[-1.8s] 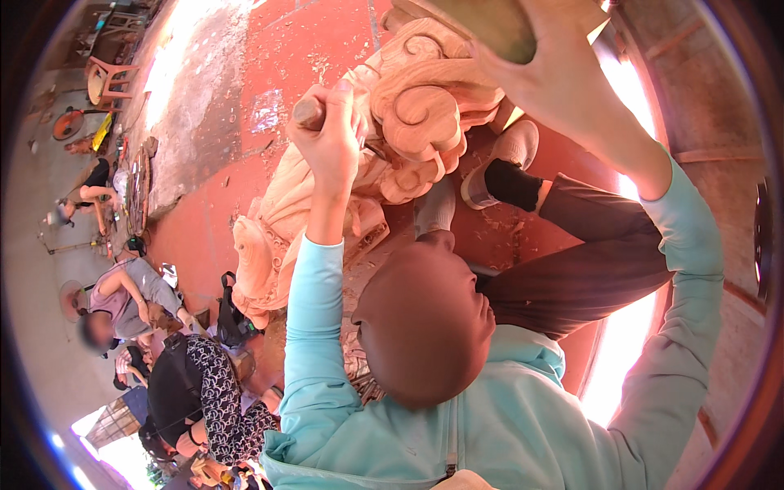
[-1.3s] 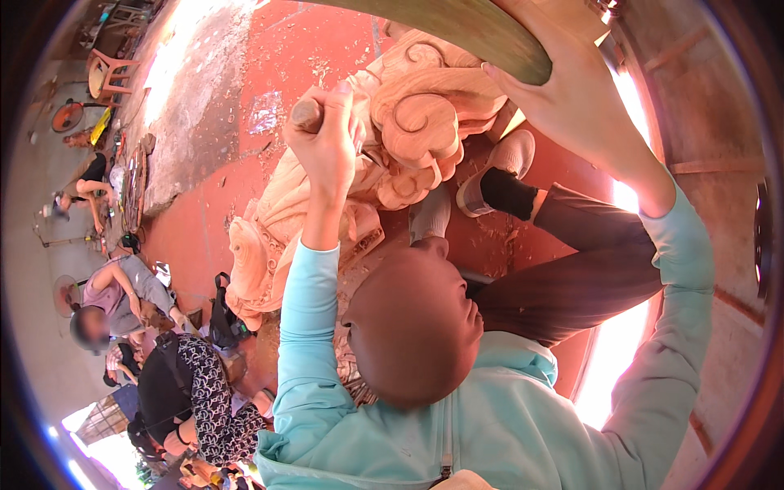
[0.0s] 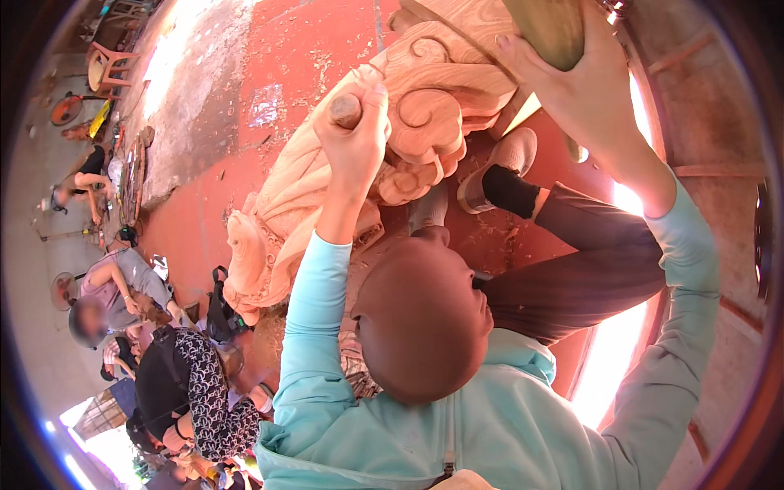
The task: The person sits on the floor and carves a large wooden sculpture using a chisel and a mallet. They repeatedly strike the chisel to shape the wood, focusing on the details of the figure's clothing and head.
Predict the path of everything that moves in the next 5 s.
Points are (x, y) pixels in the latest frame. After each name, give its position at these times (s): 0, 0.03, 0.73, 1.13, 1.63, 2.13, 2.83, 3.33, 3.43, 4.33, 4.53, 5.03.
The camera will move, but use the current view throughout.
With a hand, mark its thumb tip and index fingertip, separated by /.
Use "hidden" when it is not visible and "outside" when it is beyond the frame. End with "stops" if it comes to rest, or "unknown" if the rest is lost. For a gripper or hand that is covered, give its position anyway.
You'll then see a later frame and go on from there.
wooden-handled chisel: (345, 111) (347, 111) (352, 107) (326, 118) (376, 113) (367, 114) (316, 115) (351, 92) (353, 93) (349, 113) (346, 119) (295, 115)
green club mallet: (554, 31) (546, 33) (519, 38) (472, 62) (483, 82) (485, 55) (525, 54) (504, 45) (558, 54) (488, 89) (475, 54) (476, 55)
left hand: (380, 88)/(378, 114) (383, 87)/(381, 113) (387, 88)/(382, 112) (358, 83)/(353, 122) (403, 87)/(389, 120) (400, 94)/(386, 126) (346, 79)/(345, 114) (384, 73)/(374, 104) (388, 73)/(378, 106) (379, 83)/(376, 107) (383, 91)/(380, 115) (324, 76)/(326, 111)
right hand: (513, 68)/outside (513, 66)/outside (511, 85)/(478, 3) (507, 94)/(480, 25) (508, 88)/(496, 34) (519, 101)/(488, 24) (527, 87)/(513, 17) (523, 90)/(488, 16) (524, 74)/outside (518, 99)/(464, 42) (526, 106)/(489, 30) (516, 101)/(491, 18)

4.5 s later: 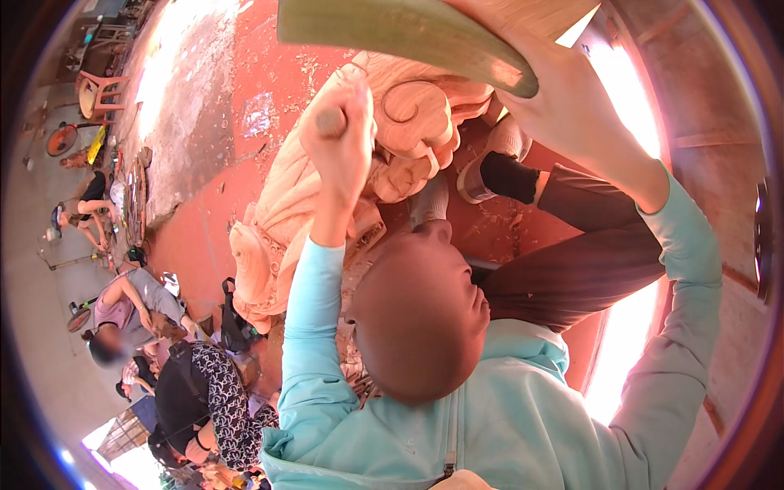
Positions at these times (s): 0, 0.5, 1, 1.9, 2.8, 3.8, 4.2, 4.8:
wooden-handled chisel: (331, 122) (277, 125) (296, 113) (291, 110) (293, 107) (292, 102) (296, 92) (302, 96)
green club mallet: (453, 40) (455, 42) (440, 51) (399, 41) (461, 24) (425, 33) (406, 20) (479, 12)
left hand: (365, 90)/(365, 114) (302, 82)/(308, 117) (321, 67)/(324, 102) (321, 75)/(322, 106) (322, 72)/(321, 106) (322, 68)/(320, 104) (326, 66)/(327, 95) (334, 65)/(331, 100)
right hand: (514, 88)/(465, 13) (503, 84)/(465, 1) (454, 61)/outside (460, 54)/outside (484, 55)/outside (429, 70)/outside (437, 65)/outside (430, 50)/outside

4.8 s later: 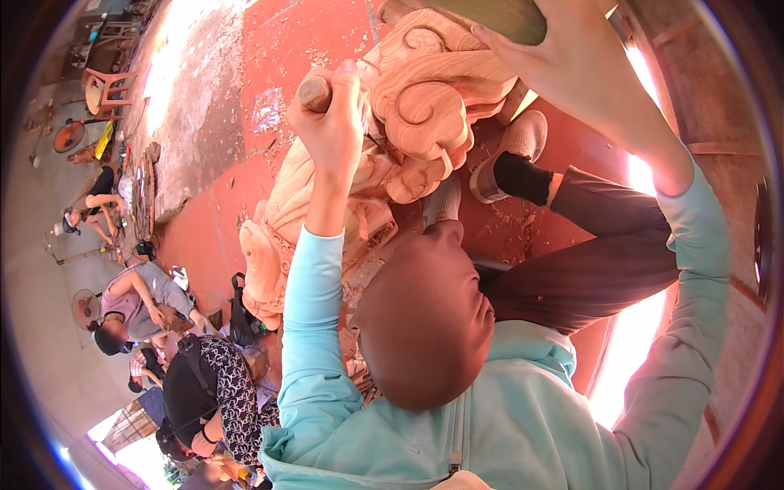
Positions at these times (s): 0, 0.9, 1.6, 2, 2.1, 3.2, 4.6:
wooden-handled chisel: (315, 94) (335, 79) (322, 133) (355, 84) (361, 94) (325, 92) (311, 101)
green club mallet: (505, 15) (562, 7) (473, 42) (550, 24) (488, 65) (552, 23) (519, 21)
left hand: (348, 62)/(345, 99) (370, 59)/(364, 90) (358, 98)/(356, 131) (385, 67)/(375, 98) (391, 65)/(381, 94) (357, 64)/(357, 99) (345, 69)/(341, 106)
right hand: (452, 53)/outside outside (532, 76)/(489, 11) (535, 57)/outside (536, 94)/(469, 22) (527, 54)/outside (501, 49)/outside

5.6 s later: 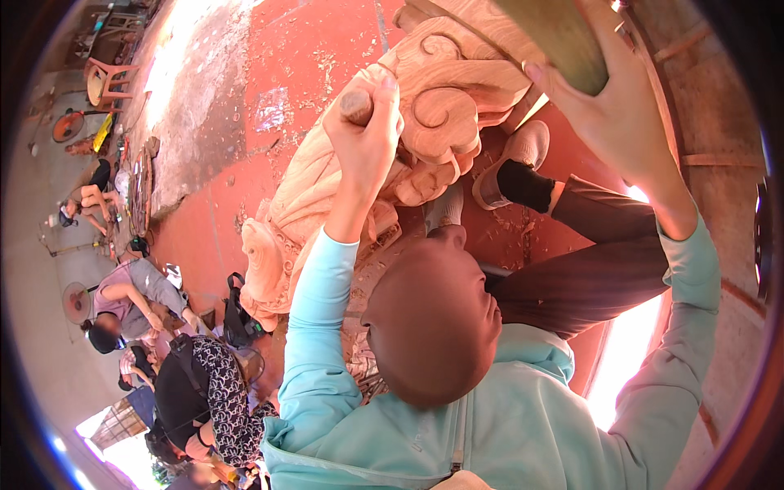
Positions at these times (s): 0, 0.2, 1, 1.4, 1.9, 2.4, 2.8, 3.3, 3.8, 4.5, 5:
wooden-handled chisel: (356, 107) (378, 88) (350, 124) (388, 106) (370, 120) (390, 135) (465, 214) (377, 214) (370, 207) (349, 181) (364, 196)
green club mallet: (566, 44) (568, 40) (581, 54) (551, 50) (554, 54) (520, 102) (536, 110) (657, 141) (692, 151) (668, 193) (577, 150)
left hand: (388, 78)/(380, 115) (409, 73)/(400, 105) (383, 91)/(378, 125) (418, 91)/(408, 119) (400, 92)/(399, 125) (413, 95)/(408, 121) (473, 174)/(450, 189) (443, 197)/(427, 161) (446, 211)/(439, 186) (404, 212)/(397, 190) (414, 204)/(418, 186)
right hand: (546, 68)/outside (542, 66)/outside (546, 64)/outside (546, 91)/(529, 9) (555, 90)/(557, 14) (565, 90)/(524, 26) (567, 126)/(524, 63) (676, 166)/(675, 116) (691, 184)/(701, 140) (675, 224)/(696, 169) (611, 174)/(588, 100)

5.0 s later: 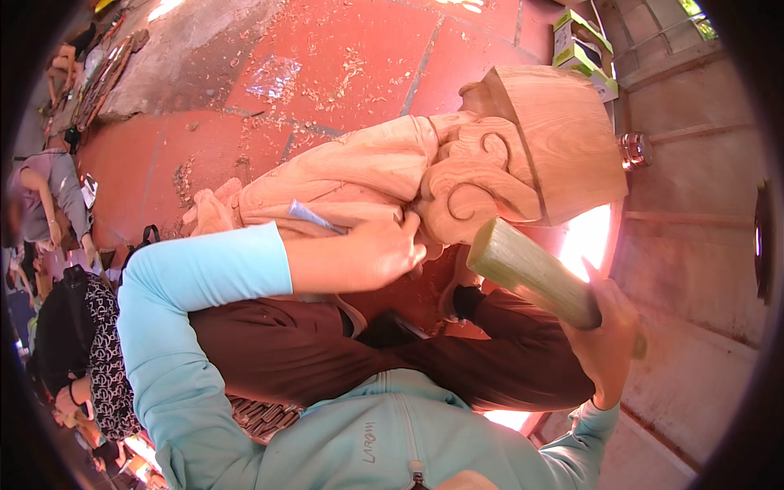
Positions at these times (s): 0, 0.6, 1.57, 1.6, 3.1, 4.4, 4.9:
wooden-handled chisel: (348, 232) (368, 266) (474, 234) (472, 233) (460, 219) (449, 219) (441, 222)
green club mallet: (557, 289) (572, 163) (605, 162) (609, 167) (633, 263) (657, 259) (598, 267)
left hand: (393, 261)/(403, 246) (416, 266)/(417, 254) (535, 256)/(531, 245) (536, 248)/(530, 238) (529, 220)/(501, 240) (513, 210)/(491, 233) (503, 208)/(485, 230)
right hand: (570, 312)/(586, 266) (566, 191)/(590, 154) (585, 192)/(597, 158) (587, 195)/(598, 159) (588, 195)/(599, 190) (608, 200)/(619, 199) (584, 204)/(587, 188)

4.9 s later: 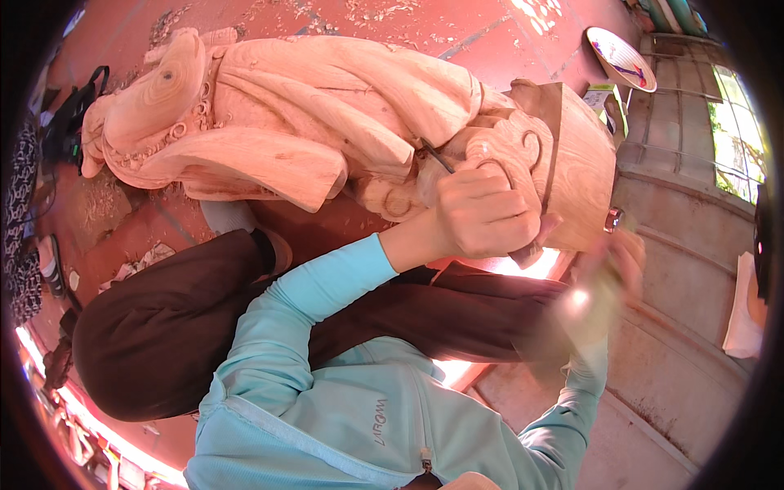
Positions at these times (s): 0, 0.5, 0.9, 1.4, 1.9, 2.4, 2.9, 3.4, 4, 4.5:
wooden-handled chisel: (466, 190) (470, 191) (489, 215) (467, 193) (470, 204) (469, 197) (468, 194) (464, 195) (462, 191) (474, 201)
green club mallet: (586, 306) (619, 291) (621, 285) (623, 327) (626, 318) (597, 307) (632, 324) (563, 272) (549, 265) (614, 311)
left hand: (538, 210)/(512, 222) (538, 197)/(521, 203) (550, 255)/(538, 262) (548, 215)/(512, 225) (541, 236)/(511, 244) (538, 226)/(517, 237) (538, 218)/(509, 230) (525, 211)/(499, 227) (532, 198)/(506, 214) (536, 216)/(505, 236)
right hand: (595, 245)/(609, 233) (592, 235)/(607, 230) (596, 228)/(606, 226) (601, 243)/(625, 248) (609, 246)/(617, 254) (599, 244)/(613, 243) (608, 255)/(624, 255) (595, 231)/(606, 233) (586, 232)/(596, 218) (603, 244)/(614, 243)

